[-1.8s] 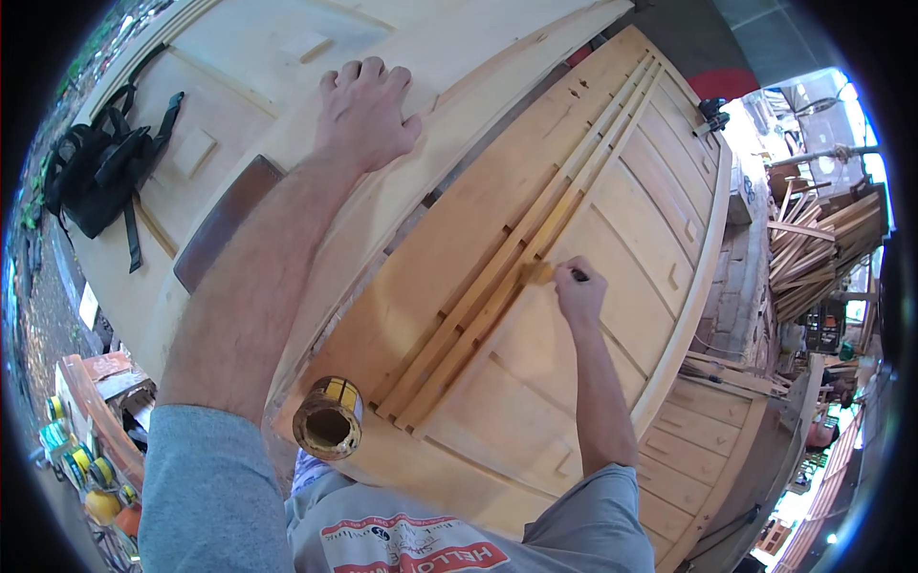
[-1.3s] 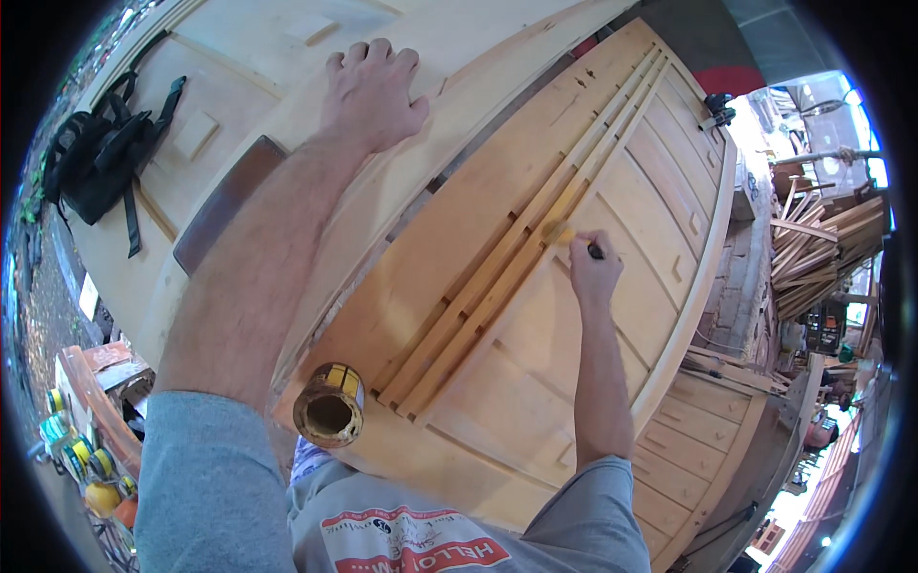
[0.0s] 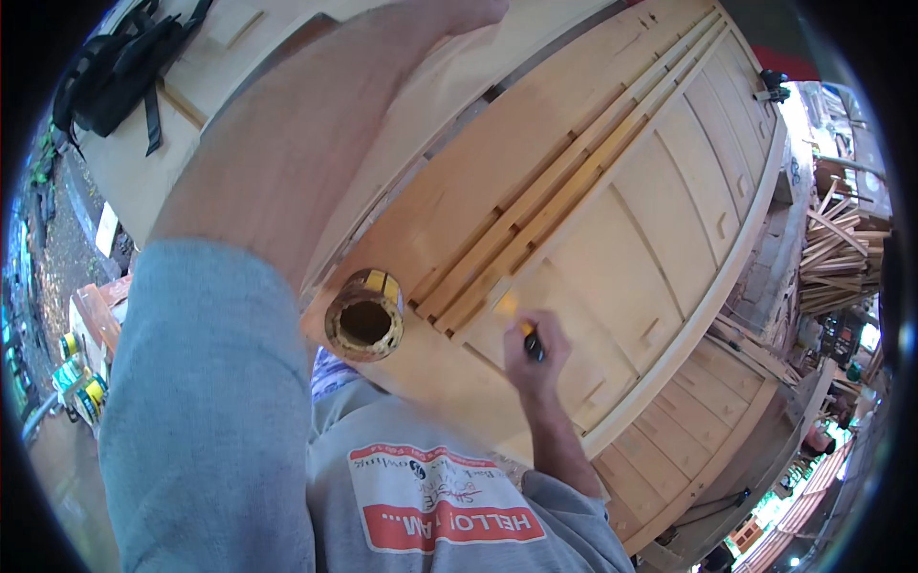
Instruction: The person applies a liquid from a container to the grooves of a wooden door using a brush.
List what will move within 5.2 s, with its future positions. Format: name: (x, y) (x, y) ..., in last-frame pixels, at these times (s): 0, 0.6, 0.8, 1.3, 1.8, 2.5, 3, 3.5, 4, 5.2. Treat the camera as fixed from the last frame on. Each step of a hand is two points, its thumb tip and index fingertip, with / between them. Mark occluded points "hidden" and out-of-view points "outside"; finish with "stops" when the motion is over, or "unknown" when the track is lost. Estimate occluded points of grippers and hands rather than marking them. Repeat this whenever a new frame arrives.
yellow and black paintbrush: (516, 318) (449, 377) (391, 357) (372, 333) (413, 364) (508, 383) (491, 362) (543, 317) (511, 343) (558, 293)
right hand: (505, 326)/(515, 319) (464, 393)/(473, 378) (393, 373)/(401, 359) (363, 341)/(373, 330) (419, 382)/(429, 370) (547, 402)/(545, 390) (506, 377)/(507, 368) (551, 331)/(551, 325) (514, 364)/(516, 356) (558, 315)/(559, 312)

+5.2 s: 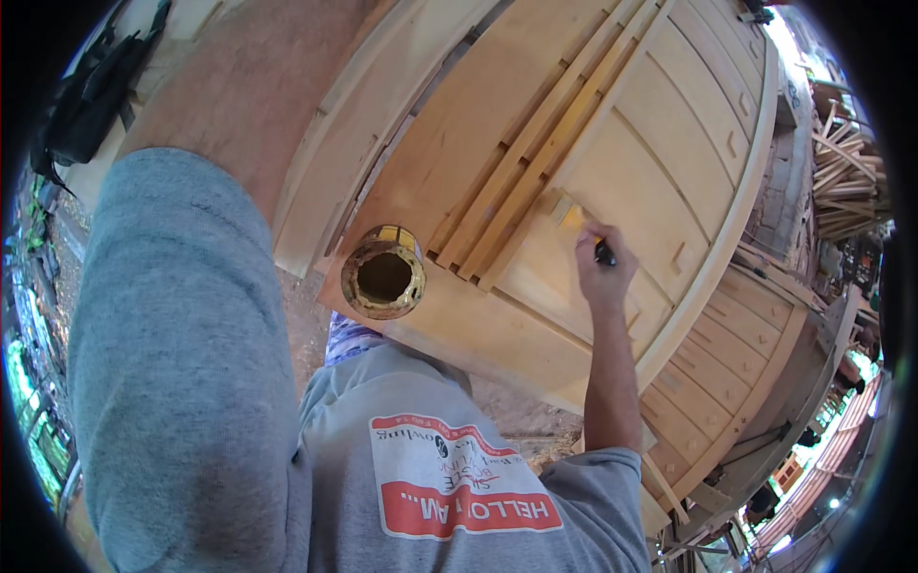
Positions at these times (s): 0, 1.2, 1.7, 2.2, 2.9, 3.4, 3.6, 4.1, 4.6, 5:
yellow and black paintbrush: (577, 221) (628, 150) (605, 157) (591, 184) (657, 63) (650, 73) (667, 65) (662, 54) (650, 85) (643, 98)
right hand: (581, 244)/(581, 240) (630, 164)/(628, 166) (617, 151)/(616, 157) (613, 166)/(610, 173) (668, 59)/(668, 65) (668, 66)/(666, 71) (673, 62)/(669, 67) (669, 55)/(667, 59) (660, 84)/(659, 89) (654, 104)/(650, 110)

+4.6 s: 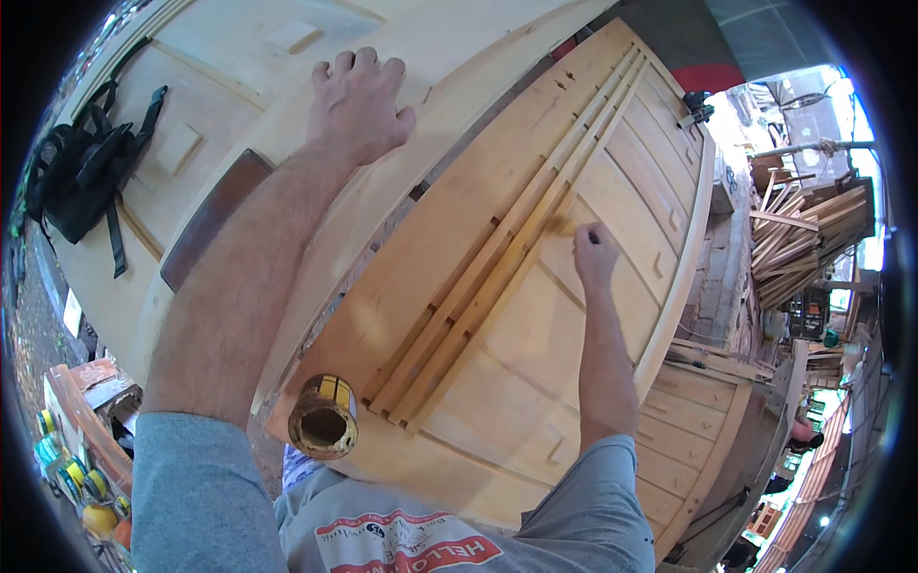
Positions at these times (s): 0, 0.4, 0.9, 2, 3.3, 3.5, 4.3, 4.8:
yellow and black paintbrush: (571, 231) (562, 245) (550, 256) (457, 409) (419, 394) (441, 389) (401, 413) (403, 408)
right hand: (580, 228)/(579, 233) (572, 251)/(568, 256) (561, 258)/(562, 265) (468, 429)/(467, 420) (428, 411)/(426, 406) (443, 406)/(441, 400) (415, 412)/(418, 411) (416, 404)/(418, 404)

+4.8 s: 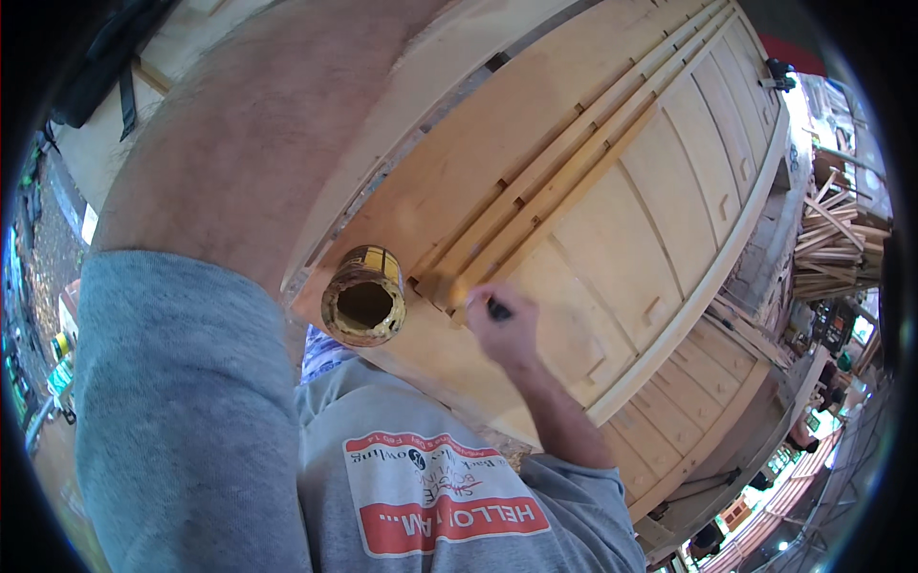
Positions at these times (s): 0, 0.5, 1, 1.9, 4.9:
yellow and black paintbrush: (462, 294) (442, 332) (477, 309) (530, 273) (488, 296)
right hand: (478, 291)/(480, 291) (460, 329)/(461, 329) (491, 317)/(493, 319) (544, 279)/(542, 282) (503, 278)/(503, 289)

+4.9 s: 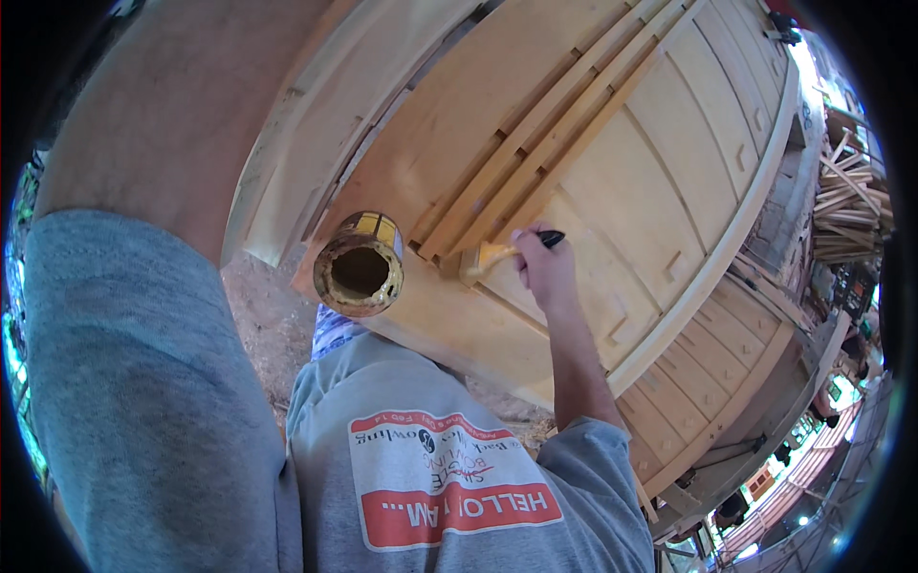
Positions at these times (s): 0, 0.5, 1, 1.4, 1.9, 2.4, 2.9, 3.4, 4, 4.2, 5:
yellow and black paintbrush: (495, 255) (475, 246) (449, 232) (548, 161) (538, 193) (506, 221) (503, 208) (583, 147) (530, 180) (487, 244) (513, 191)
right hand: (509, 235)/(511, 246) (480, 220)/(482, 235) (464, 206)/(469, 217) (570, 164)/(567, 168) (553, 190)/(556, 195) (525, 207)/(528, 212) (507, 209)/(514, 212) (597, 145)/(596, 153) (541, 179)/(544, 185) (506, 220)/(510, 229) (525, 184)/(531, 185)

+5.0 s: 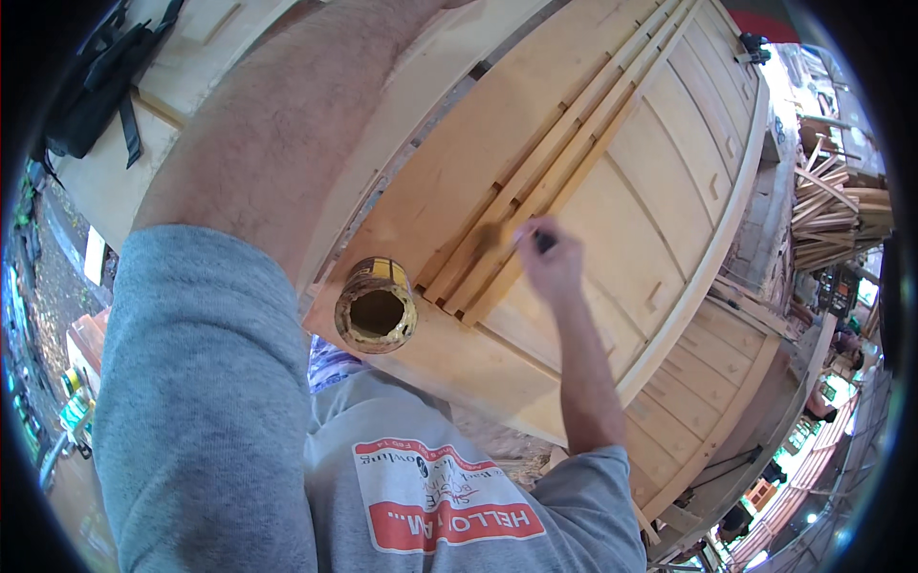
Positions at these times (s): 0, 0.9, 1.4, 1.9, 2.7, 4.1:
yellow and black paintbrush: (509, 238) (529, 239) (565, 167) (586, 166) (473, 336) (527, 396)
left hand: outside outside outside outside outside (391, 329)/(352, 255)
right hand: (520, 231)/(525, 231) (531, 254)/(532, 248) (559, 187)/(561, 179) (574, 191)/(575, 186) (483, 351)/(482, 345) (536, 406)/(538, 401)

